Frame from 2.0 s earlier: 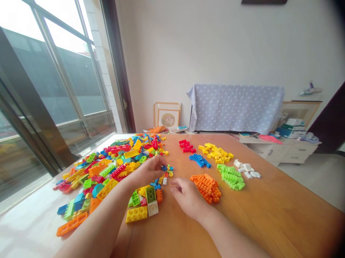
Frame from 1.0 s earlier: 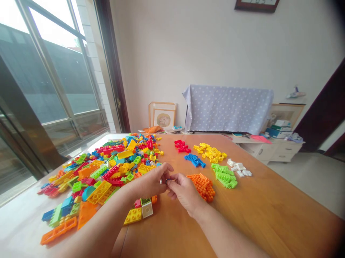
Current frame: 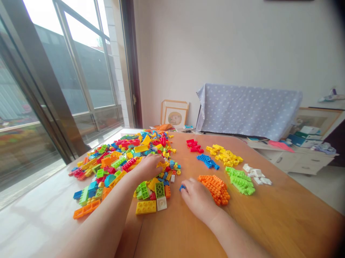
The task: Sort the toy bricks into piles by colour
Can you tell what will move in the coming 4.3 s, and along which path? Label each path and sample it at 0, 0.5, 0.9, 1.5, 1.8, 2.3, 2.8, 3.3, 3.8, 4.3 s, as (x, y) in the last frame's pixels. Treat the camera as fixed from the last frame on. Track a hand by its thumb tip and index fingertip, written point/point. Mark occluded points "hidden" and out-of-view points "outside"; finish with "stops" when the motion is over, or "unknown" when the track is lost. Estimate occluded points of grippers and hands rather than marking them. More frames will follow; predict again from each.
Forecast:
white square brick: (162, 204) (162, 204) (162, 204) (165, 192) stops
small red brick: (153, 196) (153, 196) (153, 196) (153, 196) (153, 196) (153, 196) (157, 197) (167, 186) (181, 167) (192, 155)
narrow orange brick: (168, 191) (168, 191) (169, 190) (172, 187) (173, 186) stops
curved green brick: (160, 189) (160, 189) (160, 189) (157, 180) (154, 179) stops
left hand: (161, 168)/(164, 164) (160, 165)/(159, 164) (159, 163)/(159, 163) (158, 162)/(160, 162) (162, 162)/(163, 163) (159, 160)/(160, 162) (158, 159)/(159, 161) (166, 167)/(168, 165) (165, 171)/(163, 174) (160, 164)/(159, 167)
right hand: (185, 188)/(184, 192) (181, 188)/(176, 182) (160, 210)/(164, 182) (167, 193)/(165, 184) (163, 205)/(150, 192) (171, 200)/(168, 201) (162, 201)/(160, 199) (174, 192)/(171, 192) (186, 173)/(185, 171) (196, 158)/(196, 156)

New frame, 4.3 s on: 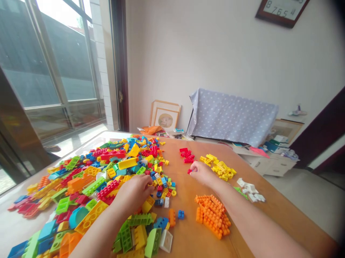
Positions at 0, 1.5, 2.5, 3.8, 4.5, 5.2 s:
small red brick: hidden hidden (151, 172) (175, 157) (184, 162) (183, 162)
left hand: (153, 187)/(151, 190) (140, 172)/(141, 168) (142, 176)/(145, 171) (143, 178)/(147, 176) stops
right hand: (193, 174)/(193, 171) (156, 190)/(163, 190) (152, 178)/(151, 173) (177, 160)/(177, 160) (188, 165)/(186, 162) (187, 162)/(187, 162)

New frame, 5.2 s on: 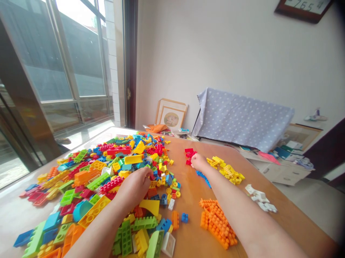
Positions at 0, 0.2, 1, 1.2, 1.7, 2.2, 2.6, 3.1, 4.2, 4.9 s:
small red brick: hidden hidden hidden (151, 174) (165, 172) (195, 156) hidden hidden hidden hidden
left hand: (149, 178)/(153, 176) (148, 177)/(151, 175) (144, 176)/(147, 175) (147, 177)/(150, 175) (150, 178)/(157, 174) (155, 181)/(159, 181) stops
right hand: (193, 162)/(192, 163) (191, 160)/(190, 158) (154, 180)/(153, 176) (155, 178)/(154, 175) (164, 168)/(165, 169) (194, 158)/(196, 157) (198, 152)/(197, 151) unknown

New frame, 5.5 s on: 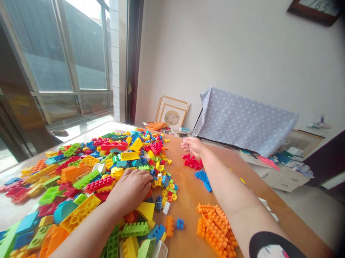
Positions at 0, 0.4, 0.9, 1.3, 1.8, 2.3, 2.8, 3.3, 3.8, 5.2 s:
small red brick: hidden hidden hidden hidden hidden (169, 162) (167, 159) (176, 152) (177, 154) hidden
right hand: (183, 141)/(184, 142) (196, 151)/(197, 152) (194, 151)/(194, 154) unknown

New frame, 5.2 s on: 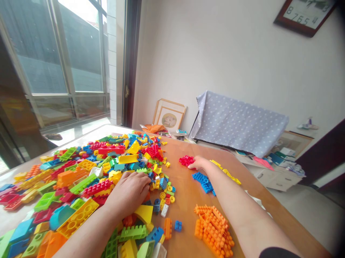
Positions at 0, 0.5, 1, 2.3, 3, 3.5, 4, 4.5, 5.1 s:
left hand: (150, 185)/(152, 187) (149, 184)/(150, 189) (149, 185)/(148, 191) (146, 187)/(149, 188) (147, 185)/(149, 181) (125, 162)/(126, 156) (133, 184)/(138, 184) (132, 192)/(139, 192) (159, 194)/(158, 191)
right hand: (188, 168)/(193, 167) (186, 162)/(189, 160) (168, 186)/(170, 177) (168, 206)/(163, 206) (172, 203)/(168, 203) (171, 204)/(167, 205) (170, 205)/(166, 207) (171, 205)/(167, 208) (167, 207)/(164, 196)

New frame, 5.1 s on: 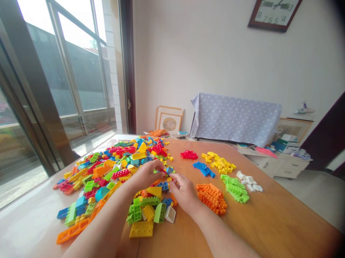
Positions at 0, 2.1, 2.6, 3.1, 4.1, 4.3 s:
small red brick: (161, 170) hidden hidden hidden hidden (150, 175)
left hand: (165, 173)/(164, 171) (132, 160)/(125, 167) (135, 165)/(128, 168) (134, 169)/(130, 167) (136, 160)/(134, 164) (137, 160)/(135, 163)
right hand: (172, 183)/(169, 176) (136, 184)/(135, 180) (135, 182)/(137, 176) (137, 183)/(140, 175) unknown

